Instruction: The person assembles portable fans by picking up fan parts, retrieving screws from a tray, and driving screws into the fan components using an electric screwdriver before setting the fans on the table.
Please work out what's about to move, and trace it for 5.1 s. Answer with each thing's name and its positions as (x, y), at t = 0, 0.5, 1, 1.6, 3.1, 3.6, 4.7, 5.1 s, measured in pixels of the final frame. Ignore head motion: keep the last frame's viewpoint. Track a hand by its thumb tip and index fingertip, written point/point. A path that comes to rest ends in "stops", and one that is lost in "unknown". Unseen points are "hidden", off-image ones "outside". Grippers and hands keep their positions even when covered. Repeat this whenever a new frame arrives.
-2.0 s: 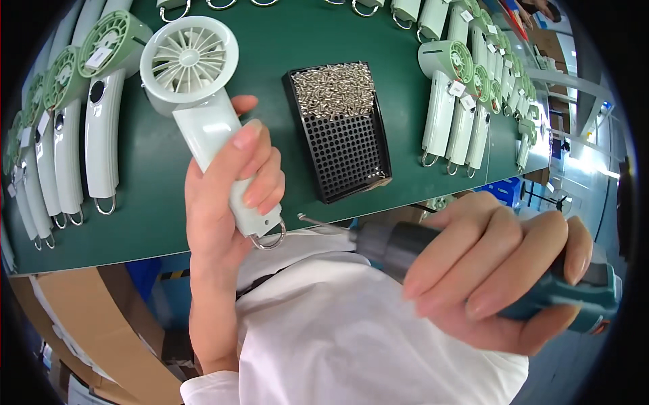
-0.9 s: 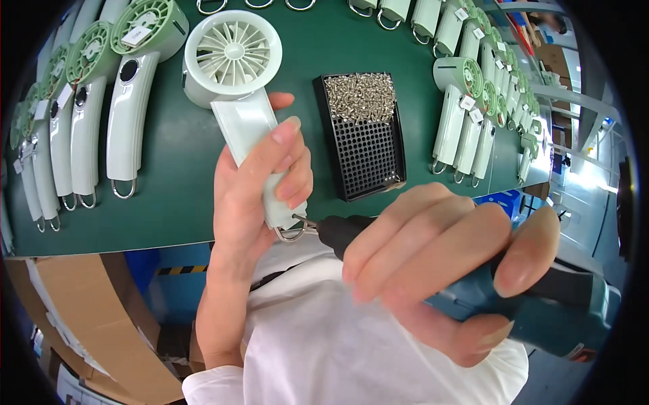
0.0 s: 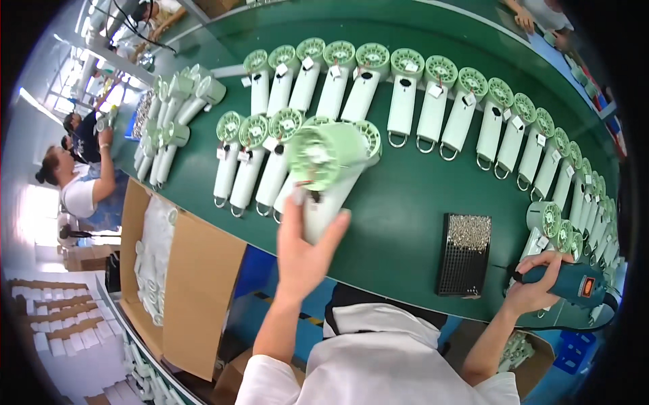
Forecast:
teal electric screwdriver: (563, 280) (556, 285) (560, 281) (559, 274) (540, 315) (531, 323) (492, 307) (477, 279)
mint green handheld fan: (324, 182) (209, 81) (201, 101) (205, 105) hidden hidden hidden hidden
mint green handheld fan: hidden hidden hidden hidden (394, 284) (400, 287) (411, 290) (410, 289)
left hand: (340, 212)/(307, 179) (223, 86)/(205, 84) (246, 89)/(237, 88) (208, 111)/(199, 100) (405, 289)/(396, 226) (413, 299)/(406, 238) (416, 303)/(425, 252) (414, 304)/(428, 252)
right hand: (558, 255)/(561, 249) (550, 261)/(556, 252) (552, 261)/(559, 249) (550, 255)/(554, 244) (545, 304)/(551, 281) (530, 310)/(534, 296) (521, 355)/(526, 280) (497, 309)/(505, 239)

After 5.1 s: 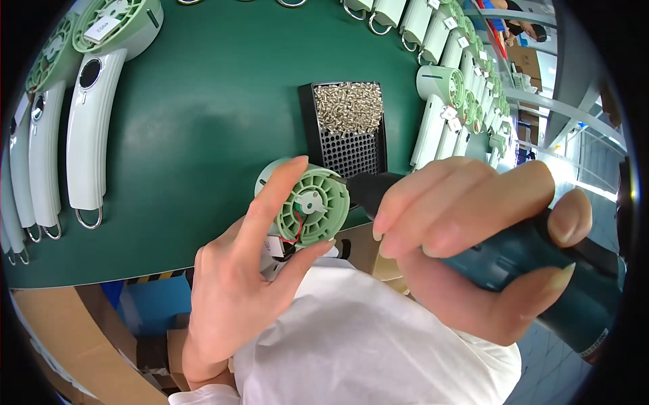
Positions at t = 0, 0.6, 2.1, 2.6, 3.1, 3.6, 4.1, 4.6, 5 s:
teal electric screwdriver: (497, 248) (502, 260) (497, 286) (477, 298) (468, 300) (496, 294) (501, 239) (503, 253) (481, 311)
left hand: (304, 246)/(296, 162) (308, 245)/(295, 160) (269, 210)/(260, 153) (278, 210)/(272, 150) unknown
right hand: (563, 322)/(599, 199) (523, 330)/(558, 235) (556, 342)/(571, 283) (493, 380)/(529, 290) (482, 374)/(514, 291) (533, 346)/(555, 295) (511, 232)/(511, 198) (529, 264)/(533, 226) (542, 376)/(585, 312)

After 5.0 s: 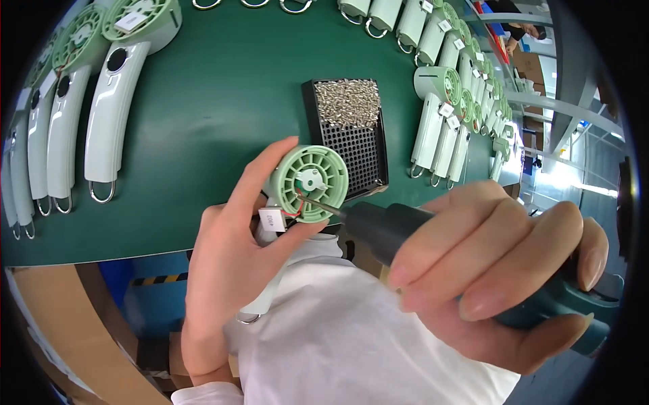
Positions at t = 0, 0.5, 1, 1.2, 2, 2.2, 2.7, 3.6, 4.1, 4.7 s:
teal electric screwdriver: (482, 268) (440, 266) (443, 291) (482, 296) (507, 214) (507, 215) (504, 239) (472, 274) (506, 208) (489, 145)
mint green handheld fan: (289, 221) (291, 219) (292, 218) (287, 219) (227, 123) (228, 113) (250, 123) (242, 125) (257, 116) hidden
left hand: (297, 228)/(289, 140) (305, 233)/(293, 141) (307, 233)/(292, 142) (305, 226)/(286, 142) (225, 153)/(211, 119) (184, 139)/(234, 109) (246, 124)/(284, 120) (269, 123)/(289, 119) (285, 161)/(278, 119) unknown
right hand: (562, 344)/(597, 242) (516, 351)/(560, 190) (452, 340)/(505, 221) (535, 358)/(591, 266) (512, 200)/(507, 172) (503, 196)/(499, 171) (542, 246)/(541, 211) (495, 312)/(508, 243) (546, 211)/(539, 186) (480, 117)/(468, 117)

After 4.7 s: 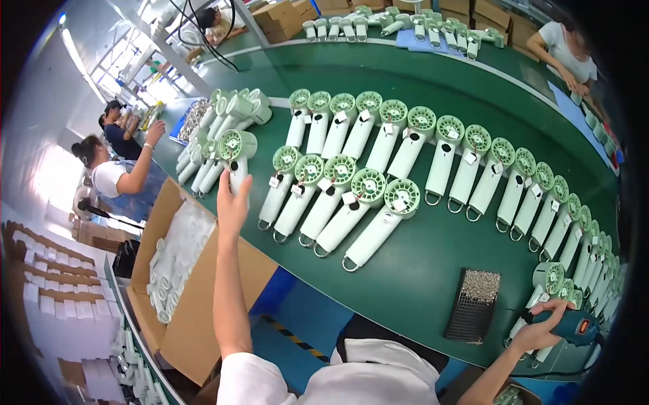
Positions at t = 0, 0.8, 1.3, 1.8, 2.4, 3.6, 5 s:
teal electric screwdriver: (563, 324) (563, 301) (571, 299) (569, 313) (571, 305) (560, 298) (573, 291)
mint green handheld fan: (237, 165) (262, 179) stops
left hand: (249, 176)/(234, 166) (243, 189)/(233, 172) outside (355, 296)/(369, 287) (381, 305)/(377, 299) (267, 70)/(259, 62) (499, 250)/(491, 249)
right hand: (562, 300)/(555, 301) (555, 285)/(559, 278) (562, 282)/(564, 276) (562, 294)/(565, 287) (560, 291)/(562, 284) (545, 281)/(550, 273) (564, 271)/(568, 265)

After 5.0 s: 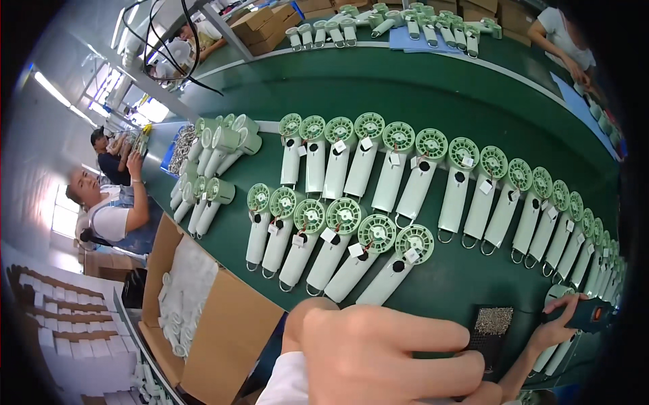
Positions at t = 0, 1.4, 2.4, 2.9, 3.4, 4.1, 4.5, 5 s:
teal electric screwdriver: (581, 314) (576, 323) (568, 329) (568, 323) (573, 322) (565, 328) stops
left hand: (499, 401)/(492, 403) outside (508, 395)/(550, 333) (428, 213)/(483, 90) (399, 140)/(395, 98) (445, 226)/(431, 180) (433, 256)/(429, 210) (429, 287)/(432, 246)
right hand: (574, 295)/(579, 287) (563, 298)/(565, 291) (557, 303)/(568, 296) stops

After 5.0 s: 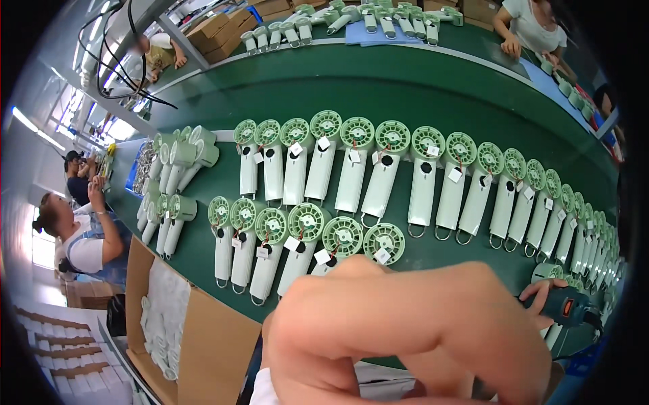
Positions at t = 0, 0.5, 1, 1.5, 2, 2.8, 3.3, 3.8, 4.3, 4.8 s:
teal electric screwdriver: (561, 305) (561, 305) (560, 303) (558, 304) (559, 306) (557, 303) (559, 305) (558, 305) (548, 299) hidden
left hand: (386, 314)/(390, 259) (398, 349)/(412, 298) (390, 380)/(414, 330) unknown
right hand: (545, 282)/(555, 275) (545, 283)/(555, 276) (544, 282)/(555, 276) (544, 282)/(554, 274) (543, 283)/(555, 275) (543, 282)/(554, 273) (544, 283)/(554, 275) (542, 283)/(554, 276) (535, 266)/(544, 258) (537, 273)/(545, 266)

